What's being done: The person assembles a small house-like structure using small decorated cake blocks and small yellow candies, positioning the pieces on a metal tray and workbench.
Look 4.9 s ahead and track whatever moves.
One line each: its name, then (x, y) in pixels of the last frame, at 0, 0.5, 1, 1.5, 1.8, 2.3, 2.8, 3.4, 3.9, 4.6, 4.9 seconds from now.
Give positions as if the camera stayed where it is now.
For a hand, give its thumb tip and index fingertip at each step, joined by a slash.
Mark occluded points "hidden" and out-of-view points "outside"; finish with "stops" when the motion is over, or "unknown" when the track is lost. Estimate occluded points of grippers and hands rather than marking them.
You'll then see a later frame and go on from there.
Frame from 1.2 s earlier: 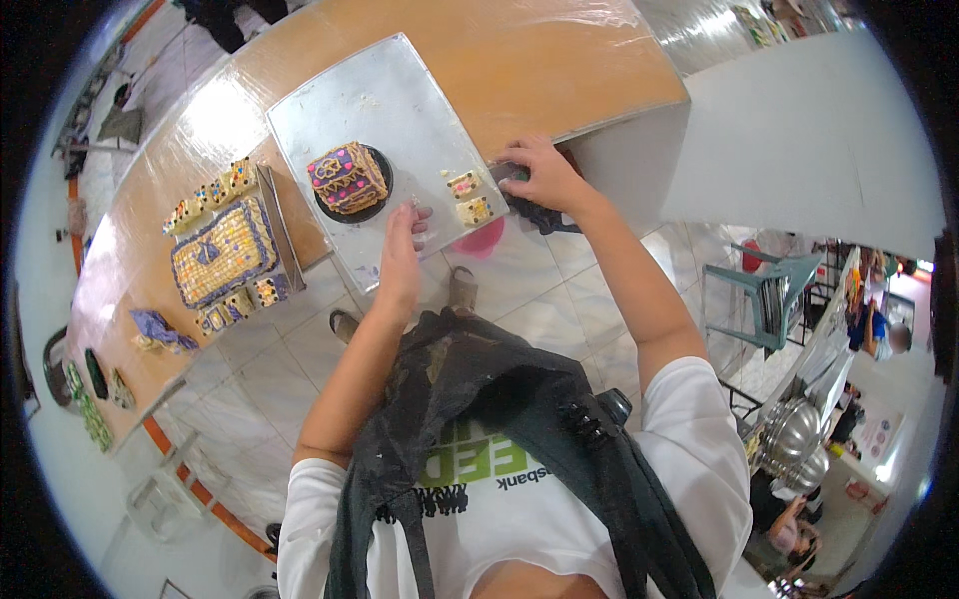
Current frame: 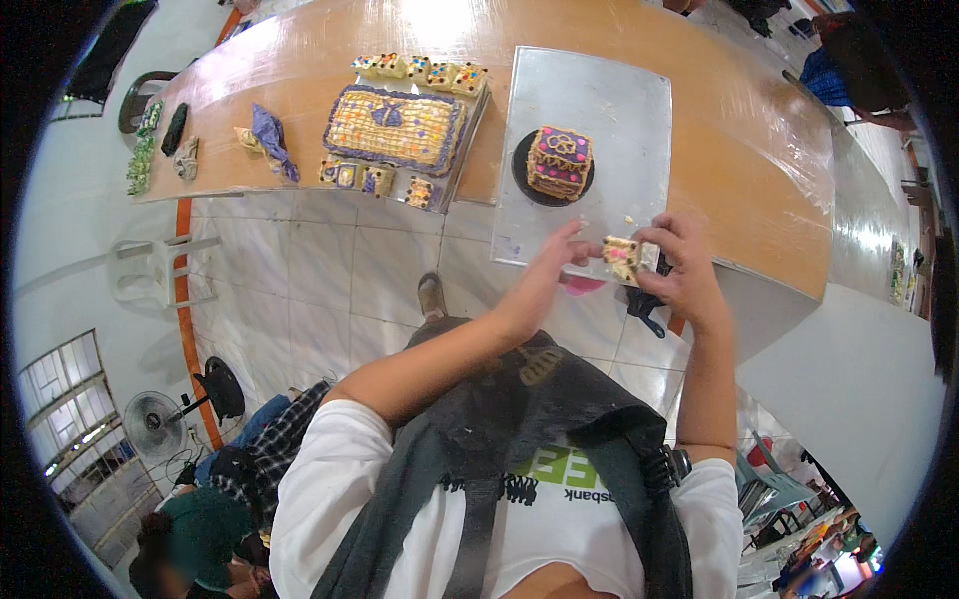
small cake block with pink decoration: (622, 258) (400, 233) (384, 207) (392, 200) (395, 196) (398, 192) (401, 184) stops
left hand: (559, 237)/(579, 223) (324, 267)/(371, 231) (340, 248)/(367, 215) (350, 242)/(377, 211) (360, 238)/(385, 207) (366, 235)/(392, 202) (367, 236)/(391, 206) (334, 242)/(355, 216) (583, 266)/(582, 253) (585, 258)/(581, 238) (539, 258)/(546, 237)
right hand: (643, 275)/(642, 238) (433, 237)/(410, 213) (411, 201)/(385, 185) (421, 193)/(390, 169) (418, 195)/(391, 168) (420, 189)/(395, 161) (416, 186)/(391, 156) (663, 251)/(678, 203) (634, 292)/(658, 254) (630, 285)/(646, 257) (648, 282)/(666, 256)

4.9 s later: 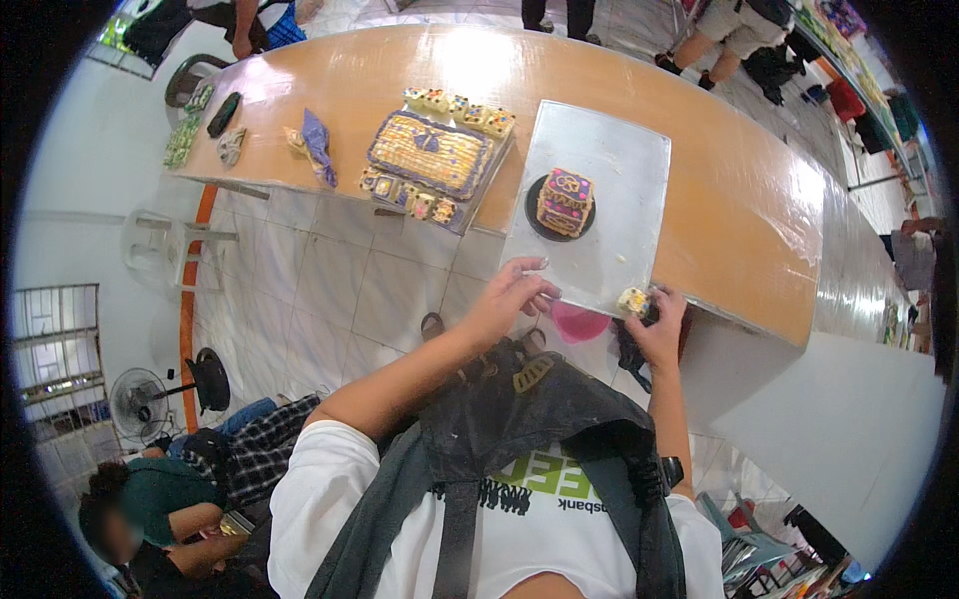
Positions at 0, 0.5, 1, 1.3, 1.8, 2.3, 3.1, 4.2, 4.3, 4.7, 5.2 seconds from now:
small yellow cake block with candies: (634, 302) (664, 223) (523, 67) (513, 47) (526, 28) (540, 34) (522, 43) (531, 53) (530, 54) (527, 55) (495, 61)
left hand: (533, 280)/(541, 264) (373, 190)/(377, 166) (413, 109)/(433, 83) (417, 107)/(435, 83) (425, 120)/(442, 91) (427, 124)/(438, 99) (432, 124)/(428, 103) (480, 78)/(457, 112) (481, 81)/(456, 115) (473, 77)/(449, 111) (461, 69)/(455, 95)
right hand: (631, 319)/(650, 295) (670, 251)/(694, 223) (553, 103)/(567, 76) (537, 76)/(551, 52) (539, 53)/(550, 32) (553, 60)/(564, 39) (536, 66)/(543, 49) (543, 73)/(551, 62) (543, 74)/(549, 63) (541, 76)/(548, 64) (513, 82)/(517, 71)

